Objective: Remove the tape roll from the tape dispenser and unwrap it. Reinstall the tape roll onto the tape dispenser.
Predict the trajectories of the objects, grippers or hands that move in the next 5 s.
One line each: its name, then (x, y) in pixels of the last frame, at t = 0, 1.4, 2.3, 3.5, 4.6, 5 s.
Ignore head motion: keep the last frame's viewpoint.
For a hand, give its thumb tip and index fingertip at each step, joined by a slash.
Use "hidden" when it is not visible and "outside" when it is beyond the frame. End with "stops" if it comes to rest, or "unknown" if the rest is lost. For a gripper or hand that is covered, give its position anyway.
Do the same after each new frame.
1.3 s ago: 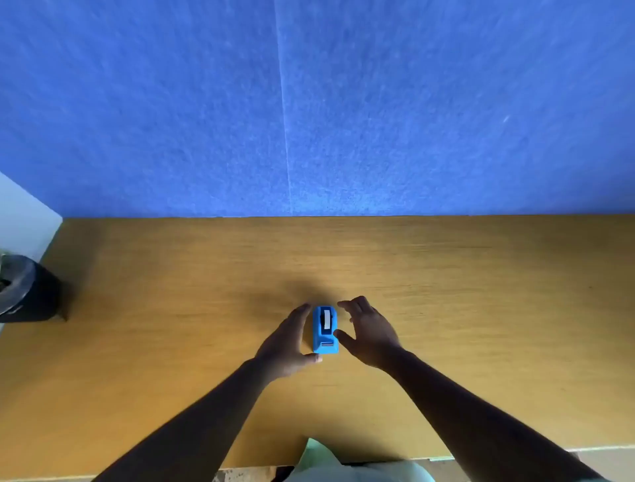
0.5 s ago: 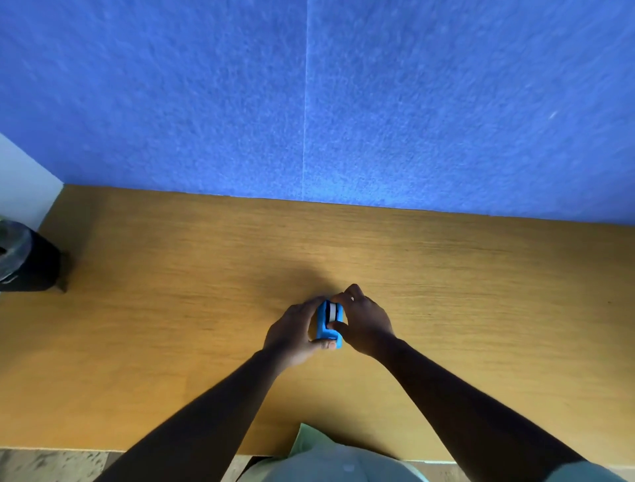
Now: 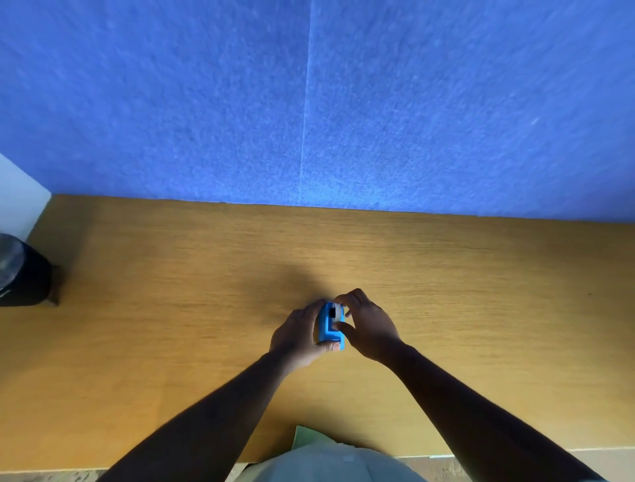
white tape roll: (337, 312) (353, 301) (353, 302) (372, 301) stops
small black dispenser spindle: (333, 312) (353, 303) (359, 303) (410, 309) stops
left hand: (339, 346)/(325, 298) (350, 304)/(347, 297) (348, 301)/(350, 293) (367, 297)/(366, 294) (379, 339)/(375, 329) (379, 338)/(375, 328)
right hand: (334, 322)/(336, 297) (355, 303)/(350, 294) (364, 299)/(360, 294) (410, 309)/(411, 304) (391, 341)/(394, 339) (401, 335)/(400, 332)

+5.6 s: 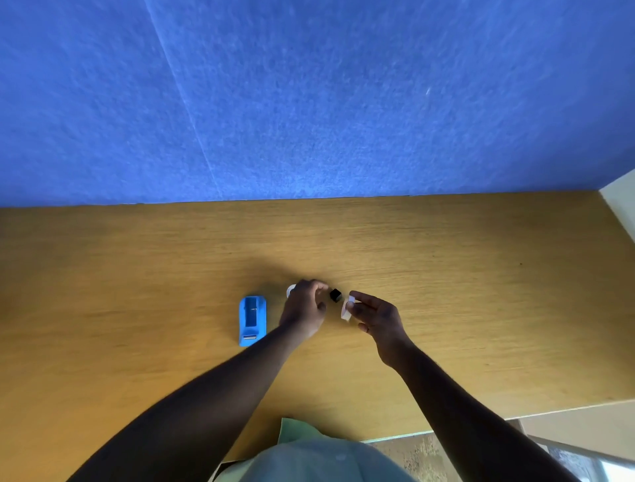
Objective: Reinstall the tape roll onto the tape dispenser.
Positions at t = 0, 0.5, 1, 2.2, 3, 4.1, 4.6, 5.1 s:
white tape roll: (348, 308) (357, 296) (334, 291) (253, 298) (248, 298) (247, 292) stops
small black dispenser spindle: (335, 295) (332, 291) (310, 284) (240, 298) (237, 298) (237, 293) (244, 292) (243, 291)
left hand: (321, 304)/(327, 288) (333, 296)/(334, 287) (314, 294)/(315, 277) (242, 313)/(238, 292) (238, 305)/(237, 290) (238, 301)/(235, 280) stops
right hand: (347, 303)/(349, 294) (360, 291)/(359, 284) (333, 294)/(336, 278) (249, 304)/(250, 283) (246, 303)/(244, 287) (253, 297)/(250, 286) stops

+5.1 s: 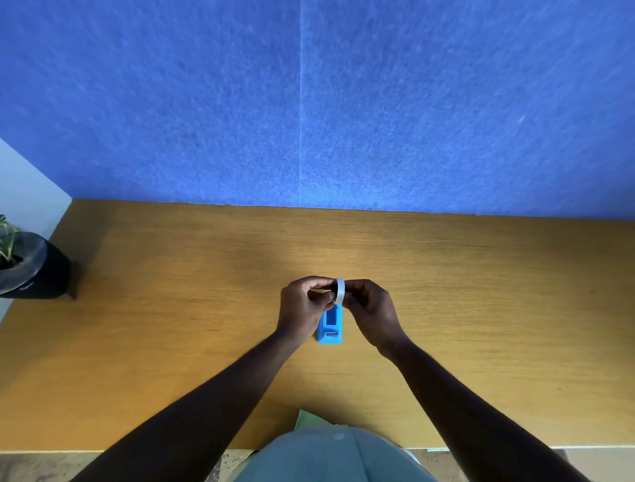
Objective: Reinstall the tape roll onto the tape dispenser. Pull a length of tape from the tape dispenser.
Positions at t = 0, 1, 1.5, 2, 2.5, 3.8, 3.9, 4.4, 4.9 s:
white tape roll: (339, 291) (335, 296) (336, 305) (334, 304) (332, 306) stops
small black dispenser spindle: (335, 290) (330, 296) (331, 305) (330, 304) (328, 306) hidden hidden hidden hidden
left hand: (332, 297)/(329, 281) (328, 305)/(325, 290) (314, 320)/(315, 295) (331, 348)/(319, 291) (328, 343)/(322, 294) (326, 345)/(329, 292) stops
right hand: (345, 297)/(342, 287) (332, 314)/(335, 276) (332, 323)/(333, 294) (331, 317)/(330, 286) (331, 318)/(329, 291) (337, 305)/(337, 289) (346, 303)/(345, 298) (341, 321)/(341, 332) (330, 322)/(338, 333)

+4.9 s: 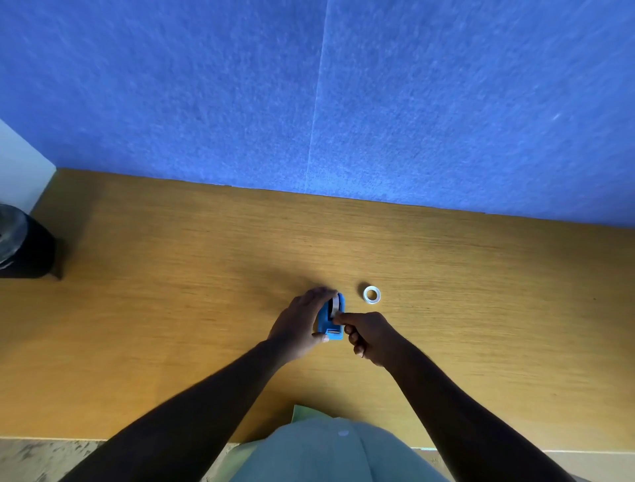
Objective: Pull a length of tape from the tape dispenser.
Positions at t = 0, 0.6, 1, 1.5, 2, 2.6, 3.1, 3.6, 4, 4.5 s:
right hand: (332, 319)/(339, 330) (335, 316)/(340, 325) (334, 320)/(339, 330) (333, 328)/(337, 338) (334, 337)/(339, 349) (333, 337)/(337, 353) (339, 351)/(338, 362) (342, 330)/(332, 346) (332, 332)/(330, 343) (334, 329)/(331, 344)

